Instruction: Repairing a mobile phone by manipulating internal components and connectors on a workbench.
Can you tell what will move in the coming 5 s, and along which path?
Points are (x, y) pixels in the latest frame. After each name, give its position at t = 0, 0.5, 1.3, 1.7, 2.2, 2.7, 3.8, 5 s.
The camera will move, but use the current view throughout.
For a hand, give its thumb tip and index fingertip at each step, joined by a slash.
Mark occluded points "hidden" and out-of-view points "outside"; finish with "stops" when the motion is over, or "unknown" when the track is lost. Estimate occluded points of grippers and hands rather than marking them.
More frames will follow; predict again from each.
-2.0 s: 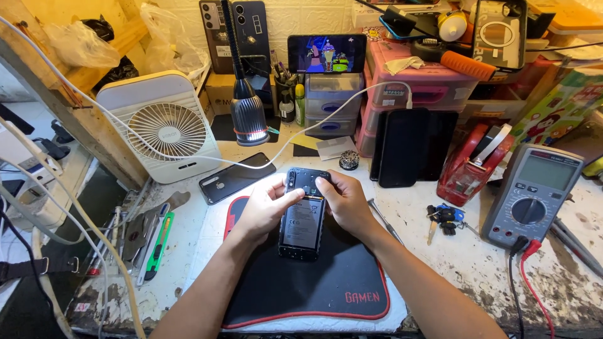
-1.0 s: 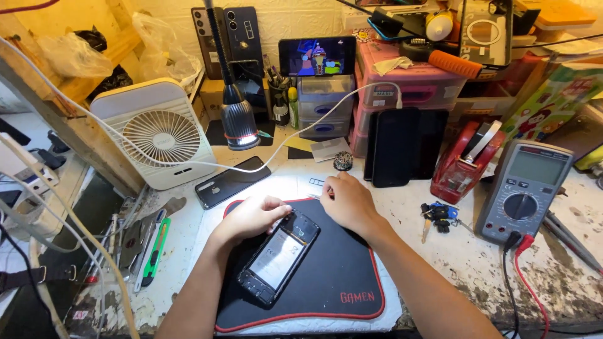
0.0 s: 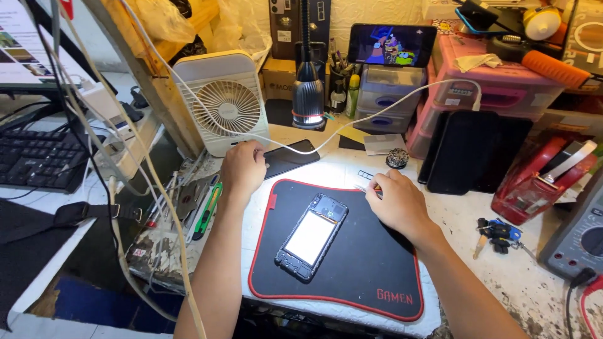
metal tweezers: (365, 189) (364, 190) (365, 191) (367, 192) (364, 194) (366, 194) (395, 204) (395, 204)
left hand: (259, 153)/(264, 153) (260, 167)/(264, 159) (263, 167)/(263, 159) (262, 167)/(263, 163) (317, 198)/(320, 193) (326, 220)/(330, 207) (321, 202)/(324, 203) (324, 208)/(321, 205)
right hand: (371, 190)/(373, 192) (371, 191)/(372, 193) (370, 193)/(369, 193) (369, 193)/(369, 192) (357, 195)/(353, 190) (360, 191)/(355, 191) (337, 212)/(329, 210) (334, 207)/(327, 203)

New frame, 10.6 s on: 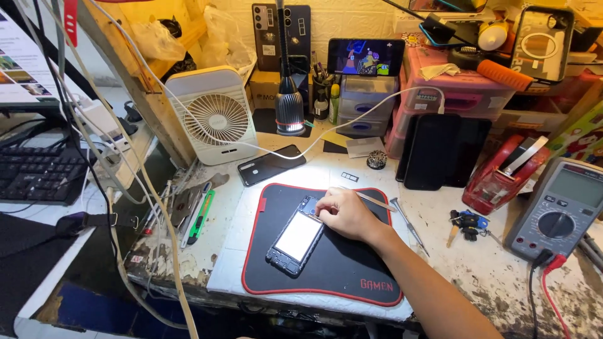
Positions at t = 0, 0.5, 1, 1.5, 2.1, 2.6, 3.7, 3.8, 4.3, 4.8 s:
opened smartphone with exposed battery: (298, 235) (299, 234) (296, 234) (298, 233) (306, 227) (306, 214) stops
right hand: (323, 210)/(315, 213) (323, 209)/(316, 211) (323, 209)/(315, 212) (325, 205)/(317, 208) (322, 197)/(321, 203) (319, 199)/(324, 184) (321, 199)/(327, 185) (321, 199)/(327, 185) (321, 200)/(326, 186) (315, 196)/(327, 186)

